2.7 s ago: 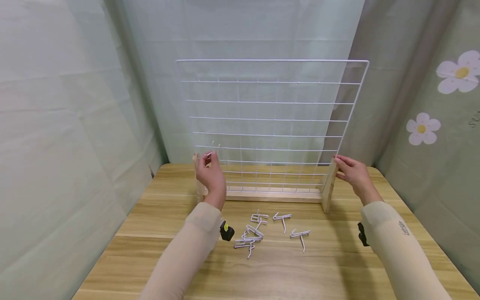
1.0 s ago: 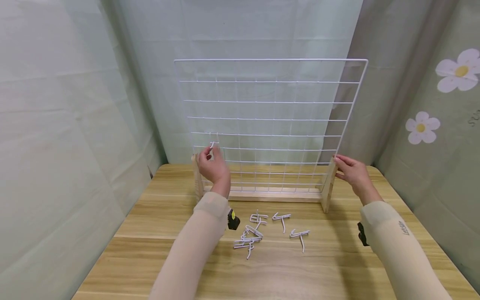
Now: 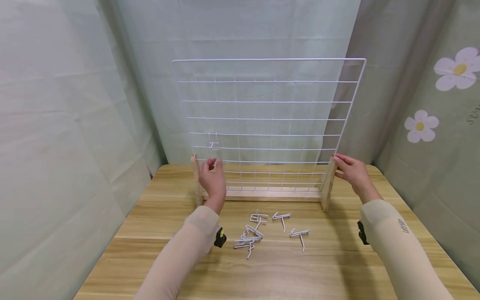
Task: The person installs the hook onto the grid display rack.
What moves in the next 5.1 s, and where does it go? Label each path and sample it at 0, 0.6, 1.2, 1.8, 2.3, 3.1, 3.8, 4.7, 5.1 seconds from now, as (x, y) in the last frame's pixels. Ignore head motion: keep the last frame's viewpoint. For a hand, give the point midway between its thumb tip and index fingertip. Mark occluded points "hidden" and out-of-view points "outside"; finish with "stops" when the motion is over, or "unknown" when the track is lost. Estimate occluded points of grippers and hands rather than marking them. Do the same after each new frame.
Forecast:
left hand: (209, 160) (220, 169) (228, 184) (236, 199) (244, 210) (250, 216) (249, 216) (246, 215) (244, 215)

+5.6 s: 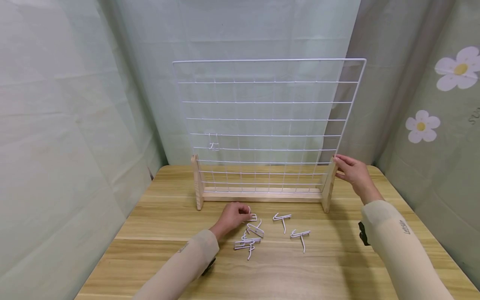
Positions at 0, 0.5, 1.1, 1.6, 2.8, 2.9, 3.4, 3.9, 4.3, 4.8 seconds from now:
white wire hook: (252, 216) (251, 216) (248, 215) (248, 217) (245, 201) (243, 199) (238, 187) (235, 177) (231, 170) (231, 156)
left hand: (243, 217) (242, 218) (238, 217) (238, 217) (236, 205) (235, 202) (231, 191) (226, 180) (225, 172) (225, 158)

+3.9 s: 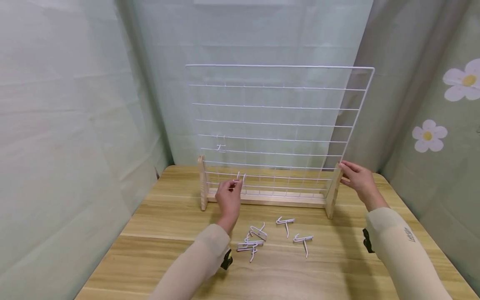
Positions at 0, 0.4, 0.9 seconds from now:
white wire hook: (240, 179) (237, 172) (237, 158)
left hand: (231, 181) (230, 173) (231, 159)

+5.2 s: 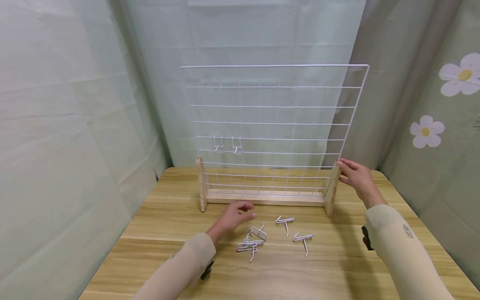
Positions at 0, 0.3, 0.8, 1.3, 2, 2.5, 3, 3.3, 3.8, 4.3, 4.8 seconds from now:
white wire hook: (258, 231) (258, 231) (260, 231) (259, 224) (255, 220) (253, 218) stops
left hand: (247, 212) (249, 222) (252, 227) (249, 222) (249, 218) (248, 217) (240, 215) (236, 213) (233, 212) (235, 217) (241, 219)

